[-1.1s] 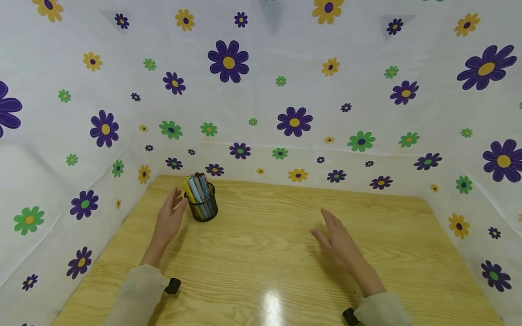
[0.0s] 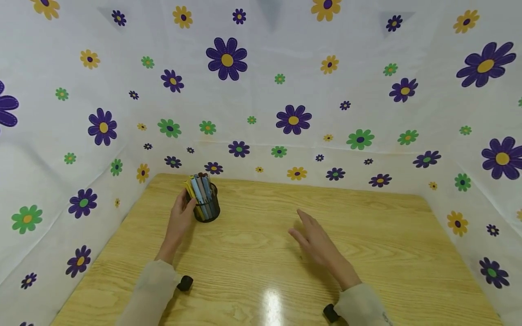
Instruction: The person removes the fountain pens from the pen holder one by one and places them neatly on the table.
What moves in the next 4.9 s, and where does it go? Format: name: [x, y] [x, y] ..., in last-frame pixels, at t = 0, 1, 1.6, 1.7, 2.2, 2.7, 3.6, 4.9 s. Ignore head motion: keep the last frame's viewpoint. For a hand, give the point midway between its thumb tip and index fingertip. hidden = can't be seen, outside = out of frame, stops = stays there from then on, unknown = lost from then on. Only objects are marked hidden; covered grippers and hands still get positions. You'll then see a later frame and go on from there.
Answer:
black mesh pen holder: [206, 205] [224, 219] [240, 229] [242, 230] [248, 233] stops
left hand: [193, 191] [212, 203] [229, 209] [232, 210] [238, 212] stops

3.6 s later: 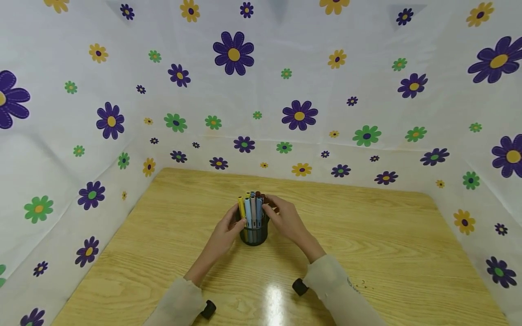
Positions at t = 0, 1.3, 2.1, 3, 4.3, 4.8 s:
dark red fountain pen: hidden [267, 204] [289, 191] [328, 193] [314, 214] [302, 221]
right hand: [263, 200] [268, 195] [298, 179] [338, 179] [320, 198] [307, 204]

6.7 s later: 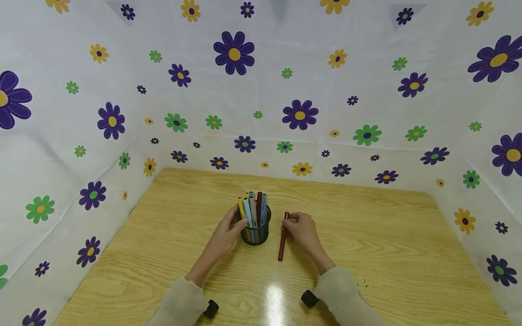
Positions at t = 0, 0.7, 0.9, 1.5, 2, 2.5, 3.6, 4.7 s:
blue fountain pen: [263, 210] [263, 210] [263, 210] [263, 210] [263, 210] [263, 210] [265, 209] [283, 199]
right hand: [285, 218] [285, 219] [286, 218] [284, 212] [275, 203] [265, 199] [266, 198] [294, 190]

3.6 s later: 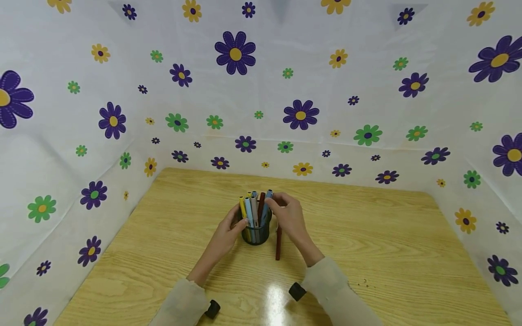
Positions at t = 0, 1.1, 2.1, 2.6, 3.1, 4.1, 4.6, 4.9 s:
blue fountain pen: [266, 209] [283, 199] [315, 201] [318, 210] [315, 217] [299, 230] [294, 234] [291, 235]
right hand: [267, 198] [295, 189] [324, 189] [325, 196] [321, 202] [304, 212] [297, 216] [295, 217]

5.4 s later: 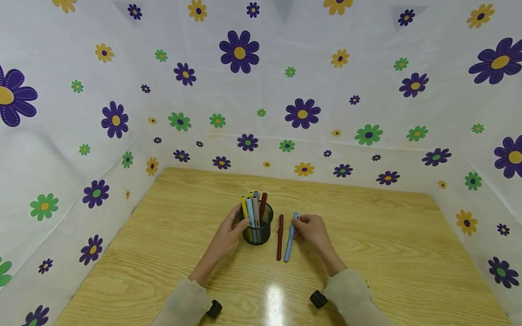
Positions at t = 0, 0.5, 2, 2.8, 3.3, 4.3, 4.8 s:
right hand: [293, 222] [290, 223] [289, 209] [271, 198] [262, 199] [268, 198] [271, 198]

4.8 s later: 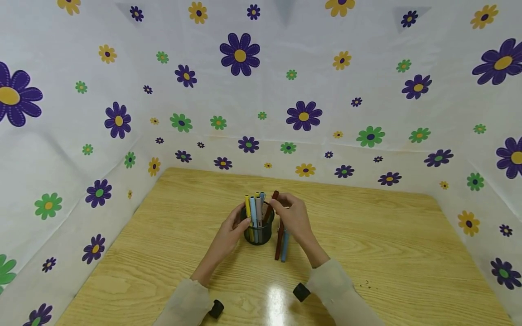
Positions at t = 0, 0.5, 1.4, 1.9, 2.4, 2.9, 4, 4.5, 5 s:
dark red fountain pen: [269, 209] [273, 206] [287, 203] [309, 202] [329, 205] [334, 211] [318, 227] [309, 234] [303, 237]
right hand: [271, 199] [278, 197] [297, 195] [317, 193] [335, 197] [340, 203] [322, 213] [314, 217] [306, 220]

